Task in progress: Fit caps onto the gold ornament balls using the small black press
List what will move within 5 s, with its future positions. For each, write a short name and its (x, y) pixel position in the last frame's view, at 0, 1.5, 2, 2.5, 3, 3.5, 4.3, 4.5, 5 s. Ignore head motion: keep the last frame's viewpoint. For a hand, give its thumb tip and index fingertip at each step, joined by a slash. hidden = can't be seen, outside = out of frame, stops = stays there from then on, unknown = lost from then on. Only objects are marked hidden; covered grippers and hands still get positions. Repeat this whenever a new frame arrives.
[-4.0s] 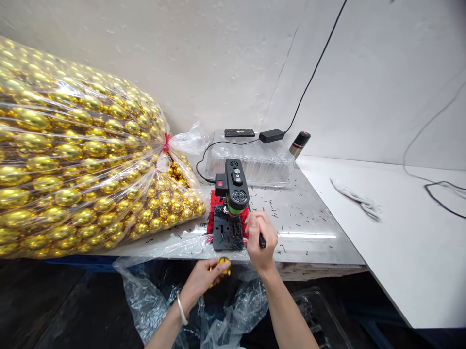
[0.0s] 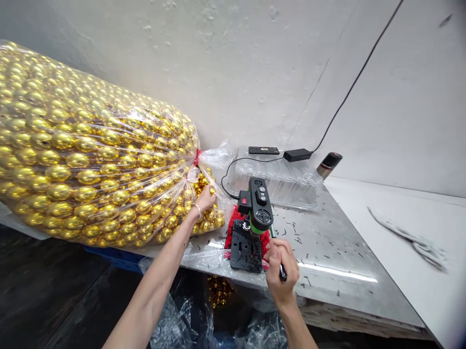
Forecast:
black press lever handle: (282, 272) (281, 274) (271, 276) (289, 264) (284, 271) (284, 271) (286, 270) (282, 273) (272, 277)
gold ornament ball: hidden (249, 244) (248, 244) (243, 261) hidden hidden hidden hidden hidden
gold ornament ball: hidden hidden hidden (228, 267) (226, 295) (236, 241) (246, 242) stops
left hand: (217, 190)/(215, 183) (251, 249)/(248, 238) (250, 249)/(246, 238) (247, 267)/(245, 258) (232, 301)/(232, 285) (240, 242)/(236, 238) (248, 247)/(246, 236) stops
right hand: (273, 250)/(267, 262) (273, 254)/(266, 264) (266, 260)/(259, 265) (279, 241)/(273, 256) (275, 249)/(269, 261) (276, 249)/(269, 261) (276, 247)/(270, 258) (274, 253)/(267, 262) (269, 261)/(260, 265)

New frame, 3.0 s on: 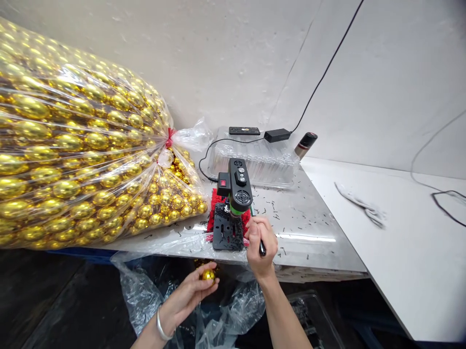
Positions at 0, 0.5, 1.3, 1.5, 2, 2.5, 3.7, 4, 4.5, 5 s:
black press lever handle: (262, 248) (262, 248) (264, 247) (261, 251) (251, 255) (268, 242) (260, 251) stops
gold ornament ball: (208, 276) (217, 225) (228, 225) (230, 226) (230, 226) (228, 246) hidden hidden hidden hidden
gold ornament ball: hidden hidden hidden hidden hidden hidden hidden (187, 170) (212, 223) (217, 219)
gold ornament ball: hidden hidden hidden hidden hidden hidden hidden (181, 183) (203, 238) (209, 235)
left hand: (214, 281)/(215, 265) (221, 225)/(217, 222) (230, 229)/(227, 219) (230, 231)/(228, 220) (230, 231)/(228, 220) (231, 252)/(229, 238) (200, 181)/(193, 181) (188, 167)/(193, 170) (213, 220)/(215, 217) (216, 214)/(217, 212)
right hand: (254, 228)/(248, 241) (255, 229)/(248, 241) (255, 227)/(249, 238) (253, 232)/(246, 242) (249, 240)/(240, 244) (258, 222)/(251, 236) (252, 231)/(244, 241) stops

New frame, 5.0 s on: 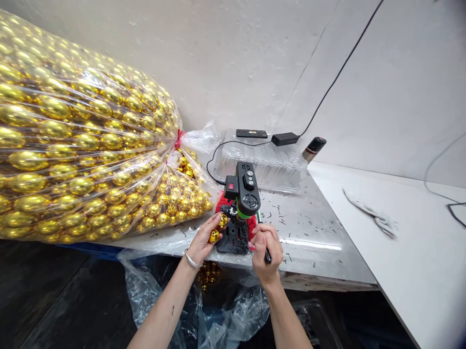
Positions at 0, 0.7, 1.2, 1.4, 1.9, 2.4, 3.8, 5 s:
black press lever handle: (267, 256) (267, 256) (265, 258) (260, 259) (257, 258) (272, 252) (268, 255) (259, 259)
gold ornament ball: (222, 221) (231, 226) (235, 229) (236, 228) (236, 228) (229, 274) hidden hidden
gold ornament ball: (214, 237) hidden hidden hidden hidden (211, 293) (228, 227) (235, 228)
left hand: (221, 216)/(223, 214) (235, 230)/(231, 220) (238, 234)/(236, 223) (240, 234)/(238, 223) (239, 234)/(238, 224) (231, 268)/(231, 275) (234, 230)/(229, 221) (238, 233)/(236, 223)
right hand: (260, 236)/(252, 246) (260, 236)/(253, 246) (259, 240)/(250, 247) (255, 243)/(247, 248) (254, 244)/(247, 250) (264, 230)/(257, 244) (261, 235)/(254, 247) (256, 244)/(248, 249)

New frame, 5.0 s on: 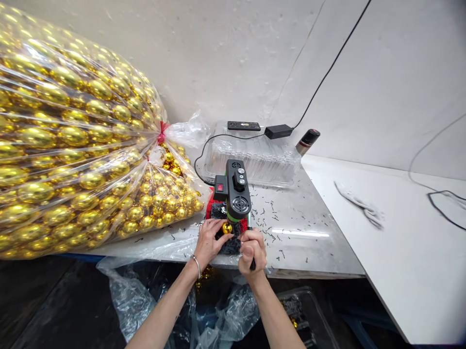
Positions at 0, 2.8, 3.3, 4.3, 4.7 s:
gold ornament ball: hidden hidden (185, 180) (212, 228) (223, 227)
gold ornament ball: hidden hidden (176, 192) (204, 243) hidden

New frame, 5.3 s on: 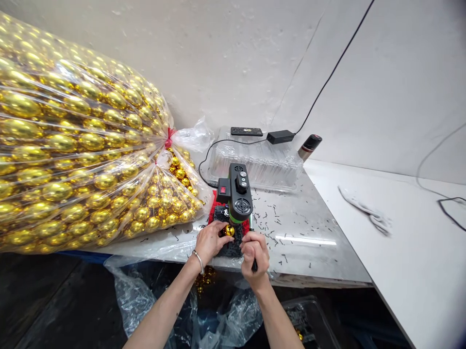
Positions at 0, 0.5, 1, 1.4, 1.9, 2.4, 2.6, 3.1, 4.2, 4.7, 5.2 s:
black press lever handle: (254, 265) (246, 263) (268, 254) (264, 259) (263, 260) (261, 261) (262, 259) (253, 264) (266, 257) (264, 259) (263, 260)
gold ornament ball: (229, 231) (229, 231) (225, 275) hidden hidden hidden hidden hidden hidden hidden hidden
gold ornament ball: hidden hidden hidden (208, 302) (216, 236) (227, 231) (227, 230) (229, 229) hidden hidden hidden
left hand: (233, 235)/(231, 226) (232, 234)/(230, 226) (229, 275)/(226, 272) (214, 292)/(215, 285) (221, 234)/(218, 228) (230, 234)/(229, 225) (232, 234)/(231, 226) (232, 235)/(230, 225) (204, 215)/(208, 207) (204, 179)/(199, 177) (207, 186)/(203, 182)
right hand: (249, 247)/(242, 252) (245, 248)/(238, 253) (258, 230)/(252, 246) (256, 237)/(249, 250) (254, 238)/(248, 251) (254, 239)/(247, 251) (254, 240)/(247, 252) (249, 247)/(241, 253) (257, 235)/(249, 249) (255, 237)/(247, 249) (254, 238)/(247, 250)

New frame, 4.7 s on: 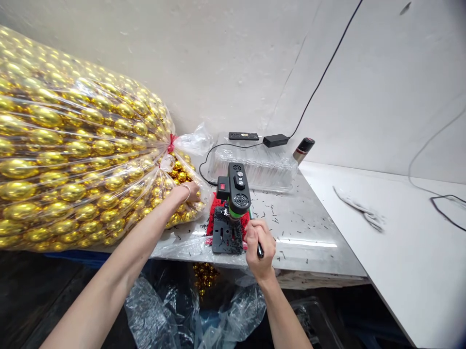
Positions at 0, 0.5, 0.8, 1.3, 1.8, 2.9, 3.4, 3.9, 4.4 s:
black press lever handle: (260, 250) (259, 251) (259, 251) (258, 251) (258, 252) (250, 257) (264, 243) (258, 251) (258, 251)
gold ornament ball: hidden hidden (182, 172) (205, 216) (224, 227) (229, 229) (224, 244) hidden hidden
gold ornament ball: hidden hidden (180, 183) (195, 236) hidden hidden hidden (206, 290) (218, 231)
left hand: (204, 182)/(199, 180) (206, 188)/(203, 185) (182, 166)/(189, 173) (205, 214)/(207, 214) (227, 231)/(224, 222) (232, 233)/(229, 225) (231, 251)/(228, 247) (213, 288)/(213, 277) (225, 231)/(221, 226)
right hand: (252, 231)/(245, 242) (251, 232)/(245, 243) (251, 232)/(245, 243) (251, 232)/(245, 245) (250, 234)/(245, 246) (245, 243)/(239, 248) (255, 224)/(249, 238) (252, 231)/(245, 243) (251, 233)/(244, 246)

